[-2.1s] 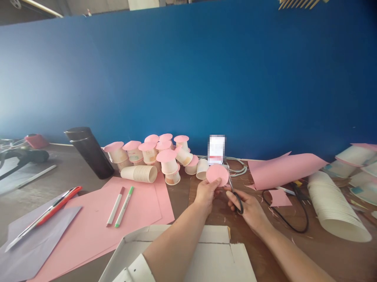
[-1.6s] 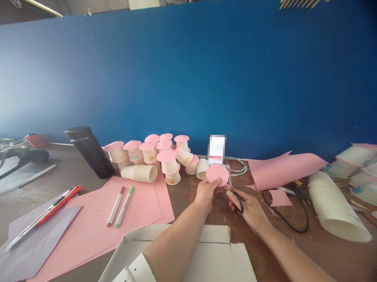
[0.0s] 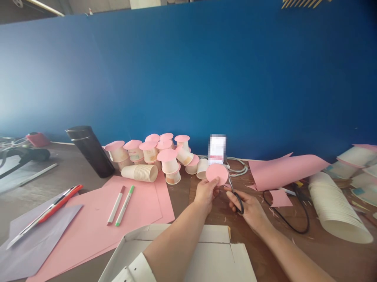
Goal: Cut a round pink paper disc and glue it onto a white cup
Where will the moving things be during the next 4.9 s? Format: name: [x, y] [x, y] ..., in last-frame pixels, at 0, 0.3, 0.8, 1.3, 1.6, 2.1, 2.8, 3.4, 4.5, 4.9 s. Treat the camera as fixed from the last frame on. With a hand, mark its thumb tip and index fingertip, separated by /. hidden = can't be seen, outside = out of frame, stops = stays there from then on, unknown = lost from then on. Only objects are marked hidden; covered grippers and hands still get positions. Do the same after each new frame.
pink paper disc: [217, 175] [217, 174] [217, 173] [223, 176] [232, 184] [236, 186] [231, 189] [228, 191] [230, 186] [226, 184]
black-handled scissors: [233, 192] [234, 191] [235, 190] [249, 187] [253, 186] [252, 186] [246, 190] [243, 190] [250, 186] [244, 190]
left hand: [220, 177]/[218, 177] [221, 176]/[218, 178] [220, 175]/[217, 177] [226, 179]/[224, 178] [235, 188]/[232, 187] [234, 188]/[232, 189] [231, 182]/[231, 182] [228, 181]/[228, 183] [234, 184]/[232, 180] [231, 182]/[228, 179]
right hand: [228, 191]/[223, 189] [227, 191]/[223, 189] [229, 190]/[225, 189] [237, 186]/[238, 178] [240, 186]/[241, 174] [240, 187]/[240, 177] [234, 189]/[233, 181] [232, 191]/[231, 181] [240, 186]/[236, 179] [236, 189]/[232, 181]

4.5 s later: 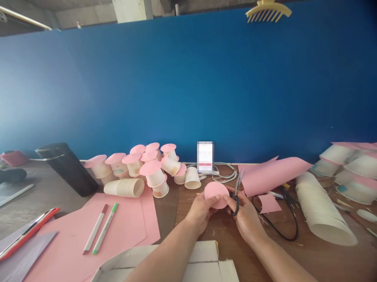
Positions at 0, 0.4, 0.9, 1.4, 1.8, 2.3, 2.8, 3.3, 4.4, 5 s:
pink paper disc: [216, 195] [213, 193] [206, 186] [206, 186] [204, 183] stops
black-handled scissors: [236, 194] [231, 198] [228, 198] [225, 200] [223, 201] [217, 208] stops
left hand: [220, 194]/[219, 189] [217, 191]/[215, 188] [206, 187]/[204, 185] [206, 187]/[205, 187] [204, 185]/[203, 184] stops
right hand: [225, 196]/[224, 186] [221, 198]/[220, 189] [219, 198]/[218, 192] [217, 200]/[217, 195] [216, 200]/[214, 201] [210, 210]/[209, 209] [209, 212]/[208, 213] stops

